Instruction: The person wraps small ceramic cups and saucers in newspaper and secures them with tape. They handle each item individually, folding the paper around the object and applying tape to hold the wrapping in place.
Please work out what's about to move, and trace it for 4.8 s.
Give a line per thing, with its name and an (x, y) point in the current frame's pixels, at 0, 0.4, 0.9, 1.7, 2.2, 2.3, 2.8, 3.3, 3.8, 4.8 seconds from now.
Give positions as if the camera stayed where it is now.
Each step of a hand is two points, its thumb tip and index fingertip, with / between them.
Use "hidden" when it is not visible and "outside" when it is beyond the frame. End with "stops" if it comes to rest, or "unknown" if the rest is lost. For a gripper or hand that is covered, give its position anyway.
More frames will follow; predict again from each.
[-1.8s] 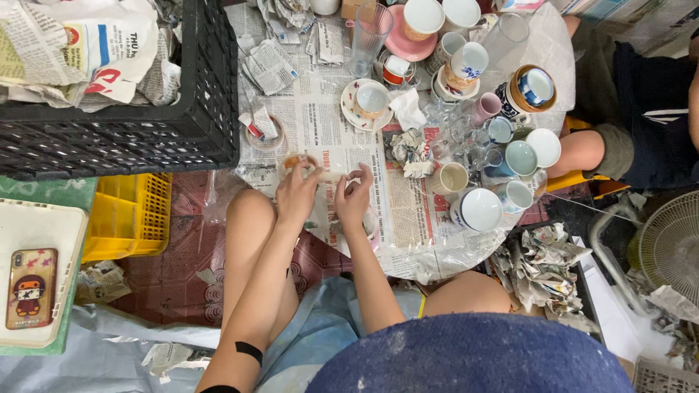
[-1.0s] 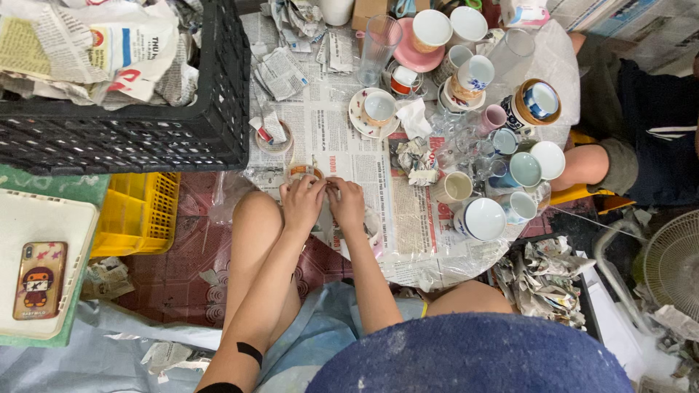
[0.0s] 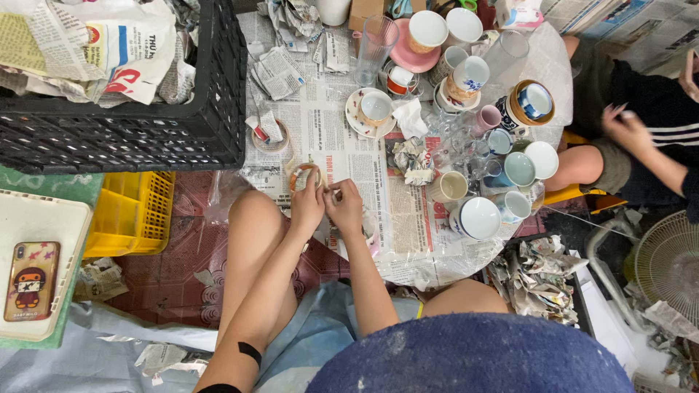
newspaper-wrapped cup: hidden hidden hidden (352, 221) (352, 221) (352, 221) (354, 222) (355, 224) (367, 224) (370, 228)
strip of masking tape: hidden hidden hidden (370, 185) (390, 172) (392, 164) (375, 180) (371, 181) (384, 208) (375, 220)
left hand: (321, 187)/(315, 165) (319, 186)/(316, 184) (319, 183)/(316, 185) (322, 197)/(315, 170) (315, 201)/(313, 169) (322, 206)/(316, 167) (355, 232)/(357, 211) (361, 244)/(363, 207) (366, 238)/(362, 220) (368, 237)/(371, 219)
right hand: (329, 191)/(332, 187) (334, 190)/(335, 184) (327, 188)/(329, 186) (364, 183)/(379, 167) (371, 181)/(404, 168) (370, 181)/(398, 168) (372, 185)/(382, 174) (380, 182)/(383, 174) (390, 206)/(388, 203) (371, 224)/(391, 224)

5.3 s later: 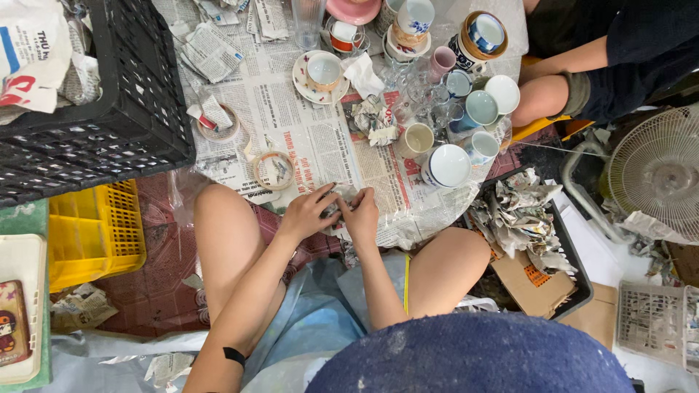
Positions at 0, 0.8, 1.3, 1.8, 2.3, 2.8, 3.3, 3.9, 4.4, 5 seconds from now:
newspaper-wrapped cup: (339, 204) (338, 202) (336, 199) (333, 198) (331, 200) (334, 202) (346, 176) (340, 131) (340, 141) (340, 141)
beige ceramic cup: (417, 139) (417, 139) (417, 139) (417, 139) (417, 139) (417, 139) (417, 139) (417, 139) (417, 139) (415, 154)
strip of masking tape: (341, 196) (340, 200) (336, 197) (331, 194) (330, 202) (335, 201) (347, 172) (341, 129) (340, 139) (340, 139)
left hand: (337, 212)/(335, 195) (342, 222)/(331, 186) (342, 212)/(325, 179) (344, 211)/(319, 173) (340, 219)/(321, 180) (345, 224)/(323, 177) (335, 201)/(324, 176) (330, 195)/(318, 177) (331, 197)/(326, 186) (335, 202)/(331, 197)
right hand: (339, 201)/(358, 199) (345, 215)/(361, 196) (355, 210)/(360, 195) (344, 223)/(354, 206) (347, 193)/(343, 178) (350, 198)/(349, 191) (361, 178)/(366, 175) (352, 133)/(354, 129) (382, 171)/(381, 170) (401, 163)/(402, 166)

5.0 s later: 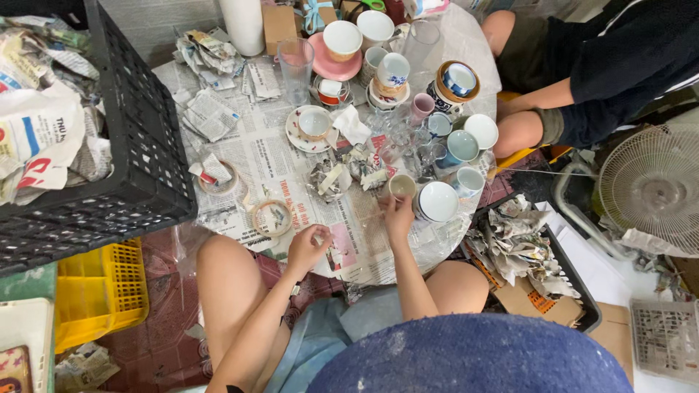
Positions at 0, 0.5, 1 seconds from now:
beige ceramic cup: (401, 188) (342, 227) (330, 225)
left hand: (331, 238)/(327, 234) (291, 224)/(288, 213) (299, 231)/(293, 219)
right hand: (391, 195)/(393, 197) (345, 242)/(350, 235) (347, 245)/(348, 224)

